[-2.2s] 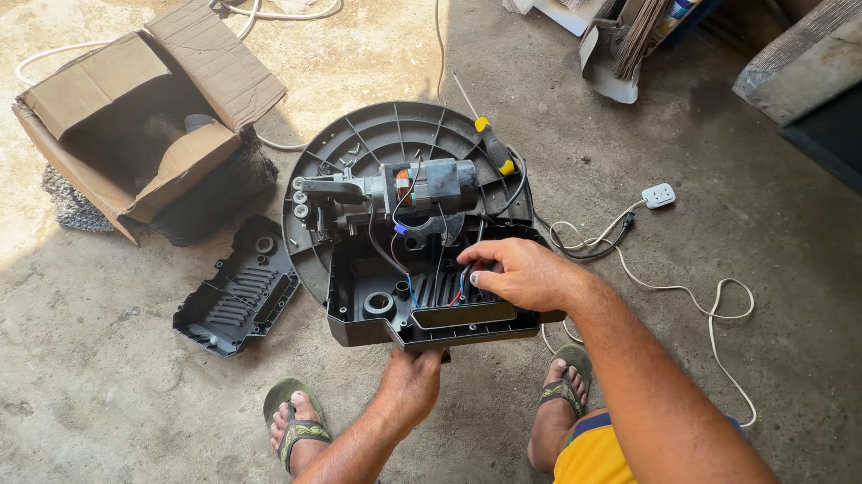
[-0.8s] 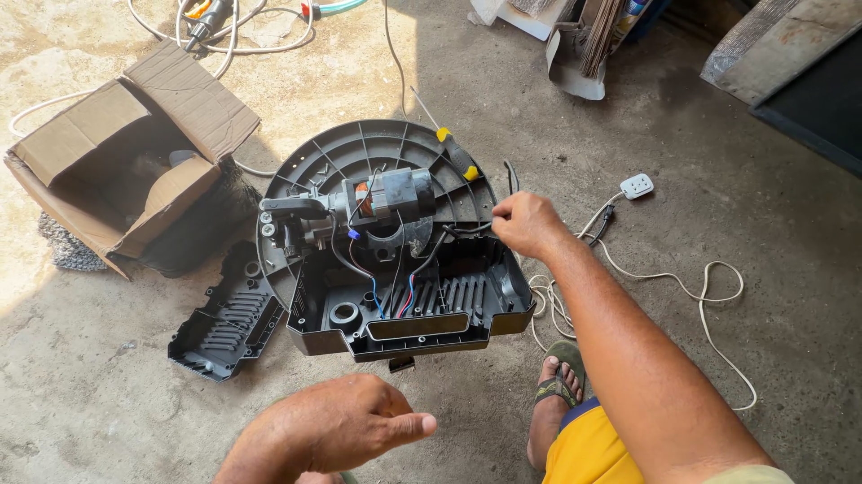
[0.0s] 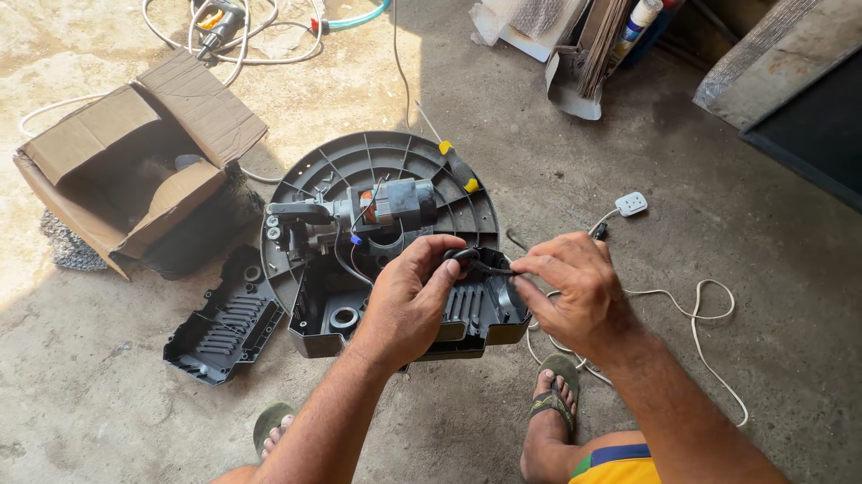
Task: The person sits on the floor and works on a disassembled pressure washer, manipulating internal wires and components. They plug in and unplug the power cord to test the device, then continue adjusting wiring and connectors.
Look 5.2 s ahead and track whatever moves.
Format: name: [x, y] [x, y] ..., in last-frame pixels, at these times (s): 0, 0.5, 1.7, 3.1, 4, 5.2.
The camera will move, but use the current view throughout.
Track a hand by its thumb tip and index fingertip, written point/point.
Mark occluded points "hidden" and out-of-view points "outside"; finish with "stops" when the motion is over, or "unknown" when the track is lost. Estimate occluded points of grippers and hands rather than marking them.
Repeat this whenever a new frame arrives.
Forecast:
black housing half with handle and wired switch: [404, 304] [404, 304] [404, 304] [414, 318] [432, 318] [432, 318]
black power cord: [485, 266] [481, 261] [493, 232] [477, 245] stops
thin wires with blue connector: [356, 241] [356, 241] [356, 241] [356, 241] [391, 243] [415, 240]
left hand: [455, 262]/[463, 247] [462, 278]/[462, 251] [412, 269]/[423, 259] [393, 391]/[376, 364] [400, 297]/[400, 275] [387, 274]/[396, 281]
right hand: [517, 282]/[517, 266] [500, 266]/[504, 256] [515, 241]/[517, 232] [440, 331]/[444, 324] [449, 333]/[438, 313] [440, 289]/[444, 281]

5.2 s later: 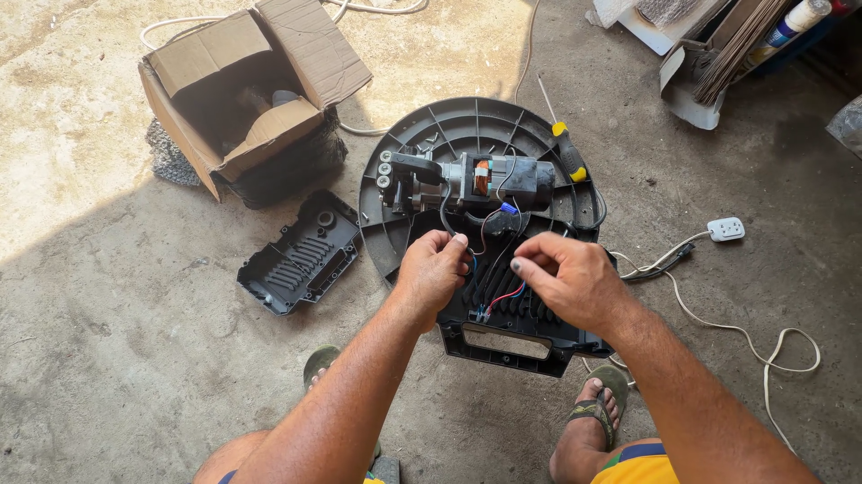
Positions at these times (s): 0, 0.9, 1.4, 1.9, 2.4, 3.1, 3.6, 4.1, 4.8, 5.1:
black housing half with handle and wired switch: [501, 292] [501, 292] [501, 292] [513, 292] [503, 263] [497, 262] [500, 258] [493, 254] [504, 252] [512, 248]
motor and pump assembly: [466, 181] [466, 181] [466, 181] [466, 181] [457, 151] [467, 142] [467, 146] [489, 124] [491, 123] [484, 130]
thin wires with blue connector: [508, 208] [532, 213] [512, 210] hidden hidden [343, 229] stops
left hand: [462, 238]/[467, 248] [464, 239]/[448, 215] [469, 243]/[452, 229] [468, 290]/[437, 278] [456, 316]/[445, 285] [448, 340]/[441, 289] [451, 343]/[446, 289] [443, 339]/[444, 299] [445, 332]/[444, 294] [449, 322]/[444, 287]
right hand: [518, 264]/[520, 257] [542, 217]/[540, 212] [539, 227]/[538, 220] [493, 196]/[494, 184] [431, 134]/[427, 118] [457, 146]/[451, 122] [452, 147]/[451, 126] [461, 86]/[463, 98] [493, 79]/[483, 90] [486, 91]/[476, 100]

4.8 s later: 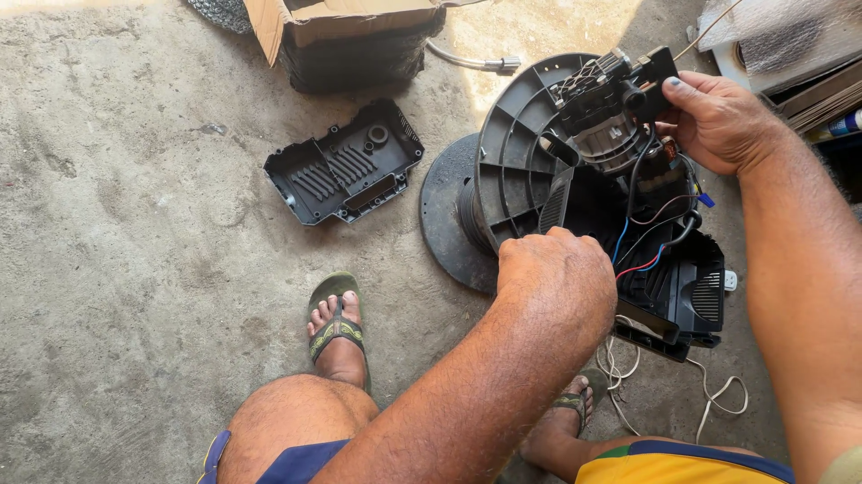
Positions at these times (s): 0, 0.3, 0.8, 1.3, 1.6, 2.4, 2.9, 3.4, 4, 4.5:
motor and pump assembly: [620, 124] [615, 128] [599, 163] [606, 167] [610, 169] [610, 160] [613, 158] [610, 159] stops
left hand: [579, 331]/[571, 287] [576, 320]/[567, 279] [569, 312]/[555, 264] [579, 221]/[533, 146] [614, 214]/[566, 107] [624, 188]/[563, 110] [626, 188]/[567, 110] [625, 188]/[564, 110] [624, 187]/[564, 107] [571, 209]/[549, 110]
right hand: [667, 83]/[642, 88] [661, 92]/[636, 95] [646, 156]/[632, 148] [661, 168]/[649, 156] [661, 176]/[648, 160] [633, 147]/[631, 127] [656, 128]/[645, 125] [646, 118]/[627, 124] [696, 99]/[683, 88] [601, 151]/[604, 119]

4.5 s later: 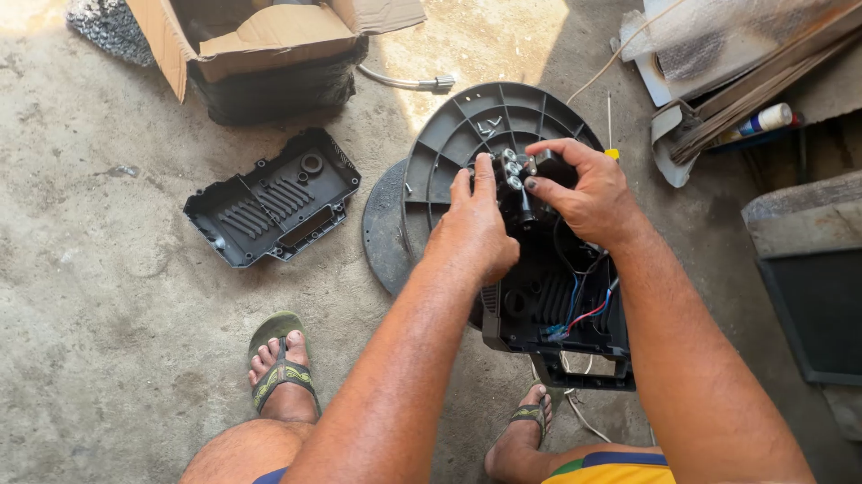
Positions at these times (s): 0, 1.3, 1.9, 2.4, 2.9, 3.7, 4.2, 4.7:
motor and pump assembly: [532, 195] [554, 192] [547, 191] [550, 195] [561, 194] [596, 208] stops
black power cord: [629, 255] [629, 255] [629, 255] [629, 255] [629, 255] [678, 271] [787, 273] [787, 273]
thin wires with blue connector: hidden [583, 231] [583, 231] [583, 231] [583, 231] [580, 247] [585, 256] [581, 259]
left hand: [504, 252]/[473, 151] [509, 189]/[481, 113] [511, 169]/[475, 109] [506, 180]/[484, 103] [513, 199]/[490, 112] [581, 275]/[576, 245] [555, 269]/[542, 247] [537, 235]/[530, 246]
right hand: [529, 189]/[529, 156] [615, 303]/[622, 273] [607, 305]/[617, 272] [596, 304]/[604, 284] [603, 311]/[611, 284] [616, 276]/[614, 255] [603, 262]/[596, 249] [598, 267]/[594, 255]

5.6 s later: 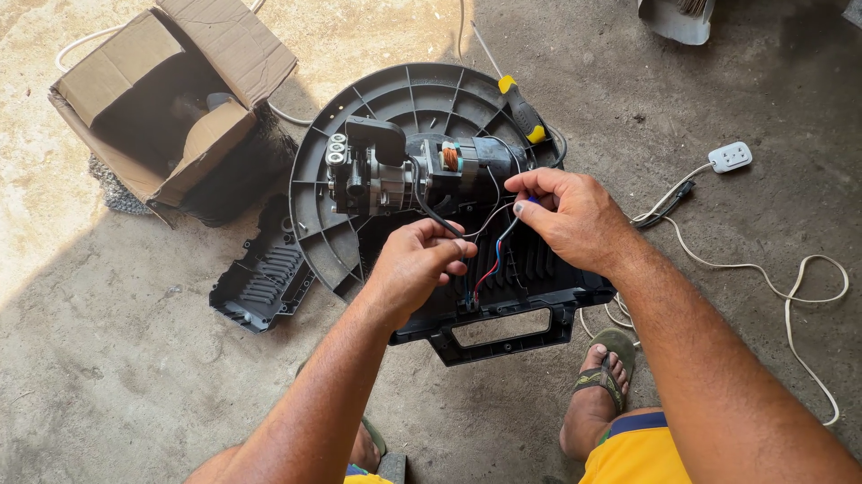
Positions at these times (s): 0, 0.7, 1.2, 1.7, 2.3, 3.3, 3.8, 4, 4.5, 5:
black housing half with handle and wired switch: [493, 280] [493, 280] [493, 280] [493, 280] [485, 264] [476, 235] [473, 235] [473, 234] [477, 258] [474, 270]
thin wires with blue connector: [529, 200] [523, 199] [516, 211] [511, 206] [494, 151] stops
left hand: [462, 241]/[463, 235] [453, 250]/[460, 254] [464, 295]/[461, 297] [456, 289]/[453, 287] [466, 374]/[451, 305] [464, 287]/[438, 178] [460, 280]/[438, 181] [462, 296]/[434, 168] [450, 283]/[417, 205] [435, 320]/[418, 279]
right hand: [518, 207]/[512, 191] [512, 204]/[511, 193] [512, 228]/[507, 206] [518, 235]/[507, 195] [549, 350]/[536, 295] [539, 221]/[547, 198] [537, 222]/[548, 196] [535, 215]/[552, 174] [522, 250]/[548, 213] [532, 307]/[532, 265]

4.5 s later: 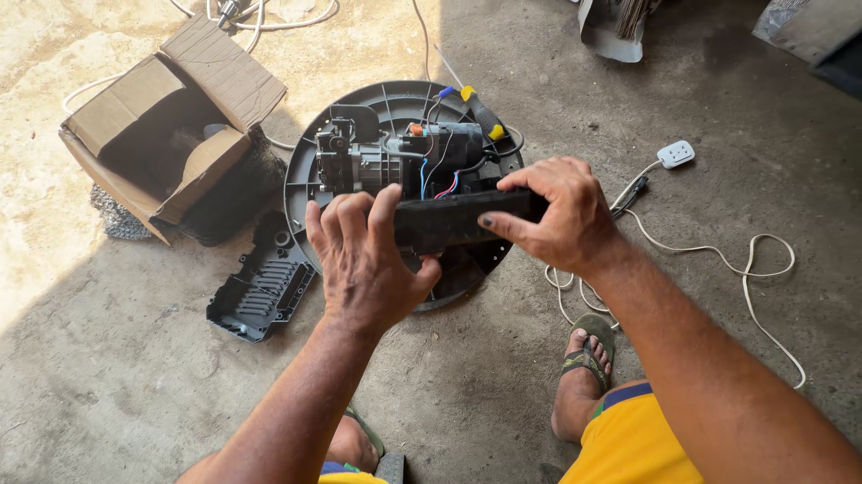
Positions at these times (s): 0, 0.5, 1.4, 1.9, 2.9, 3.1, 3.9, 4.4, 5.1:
black housing half with handle and wired switch: [447, 226] [448, 241] [444, 239] [434, 240] [435, 244] [436, 243] [430, 198] [425, 205] [414, 236]
left hand: [429, 261]/[394, 185] [417, 292]/[400, 255] [397, 290]/[395, 265] [386, 298]/[376, 270] [362, 296]/[340, 267] [353, 263]/[329, 251] [331, 188]/[319, 178] [410, 257]/[419, 254] [420, 264]/[431, 268]
right hand: [487, 221]/[506, 189] [503, 277]/[499, 239] [500, 283]/[489, 234] [492, 295]/[485, 253] [545, 285]/[539, 266] [560, 246]/[554, 220] [484, 210]/[523, 130] [479, 189]/[495, 151] [442, 255]/[429, 203]

